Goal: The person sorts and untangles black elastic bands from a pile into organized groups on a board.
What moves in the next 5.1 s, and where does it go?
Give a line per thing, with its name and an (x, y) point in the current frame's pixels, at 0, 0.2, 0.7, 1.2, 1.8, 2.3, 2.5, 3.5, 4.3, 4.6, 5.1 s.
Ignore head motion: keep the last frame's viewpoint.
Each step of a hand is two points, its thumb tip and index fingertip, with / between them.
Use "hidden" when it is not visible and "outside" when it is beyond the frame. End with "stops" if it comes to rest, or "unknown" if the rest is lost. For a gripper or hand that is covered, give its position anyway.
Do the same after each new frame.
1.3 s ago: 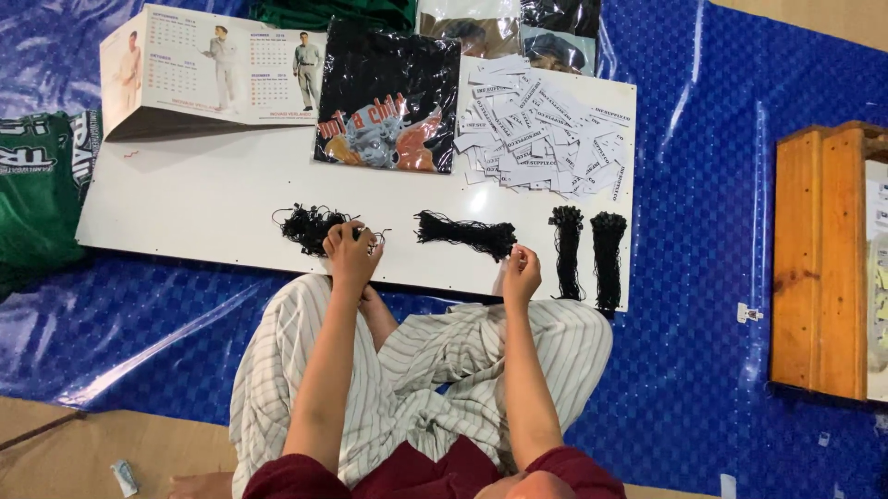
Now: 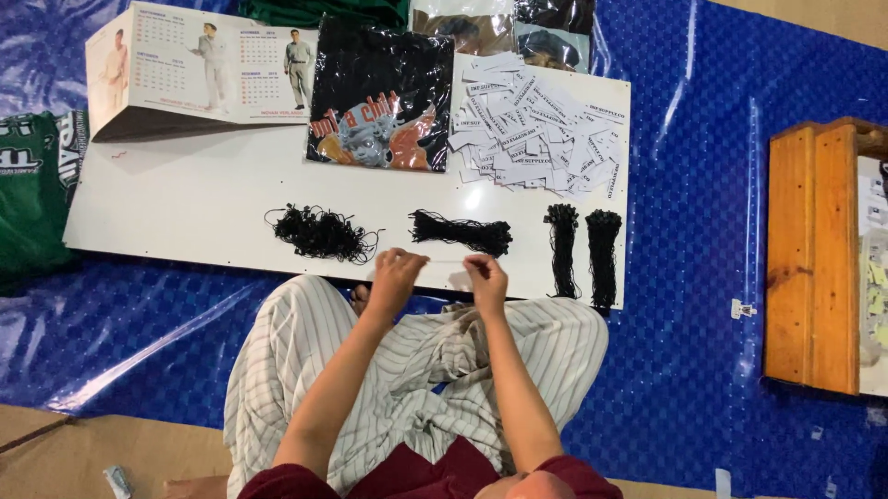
tangled pile of black elastic bands: (322, 233) (322, 233) (322, 233) (315, 228) (340, 228) (341, 225) (341, 223) (337, 228) (337, 228) (331, 228) (325, 227)
single black elastic band: (447, 261) (450, 244) (462, 228) hidden hidden hidden hidden hidden hidden hidden hidden
left hand: (421, 264)/(427, 259) (404, 244)/(403, 241) (423, 229)/(417, 226) (355, 246)/(329, 224) (319, 251)/(306, 227) (358, 236)/(353, 229) (363, 231)/(362, 227) (412, 255)/(413, 246) (387, 220)/(383, 215) (365, 217)/(360, 212) (372, 218)/(372, 217)
right hand: (464, 262)/(468, 258) (495, 246)/(498, 243) (507, 235)/(508, 232) (510, 244)/(512, 239) (509, 255)/(510, 248) (508, 256)/(508, 248) (508, 255)/(507, 247) (497, 251)/(499, 248) (509, 237)/(513, 236) stops

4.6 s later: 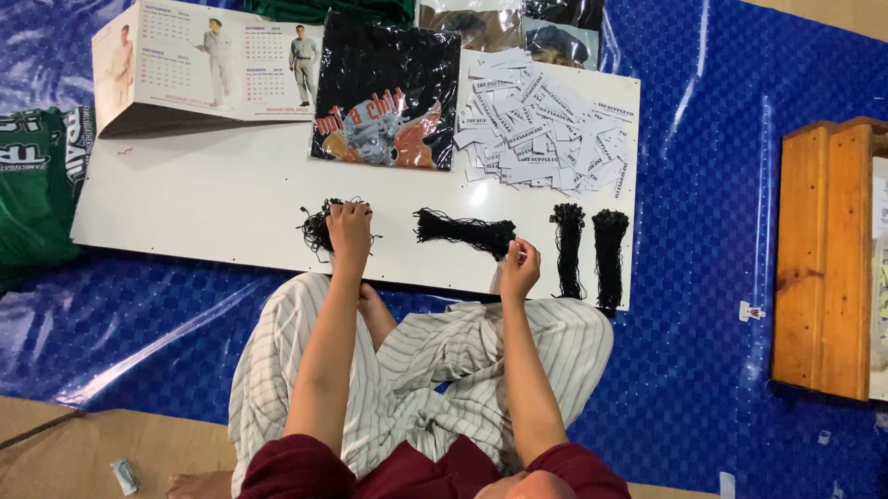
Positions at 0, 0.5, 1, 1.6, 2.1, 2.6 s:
tangled pile of black elastic bands: (334, 227) (329, 227) (366, 239) (351, 228) (348, 228) (357, 232)
left hand: (369, 216)/(364, 211) (376, 218)/(375, 217) (434, 267)/(433, 261) (389, 242)/(391, 240) (379, 240)/(375, 234) (370, 239)/(379, 231)
right hand: (512, 241)/(517, 239) (513, 245)/(516, 240) (437, 265)/(435, 259) (469, 265)/(466, 263) (477, 268)/(474, 266) (466, 274)/(462, 271)

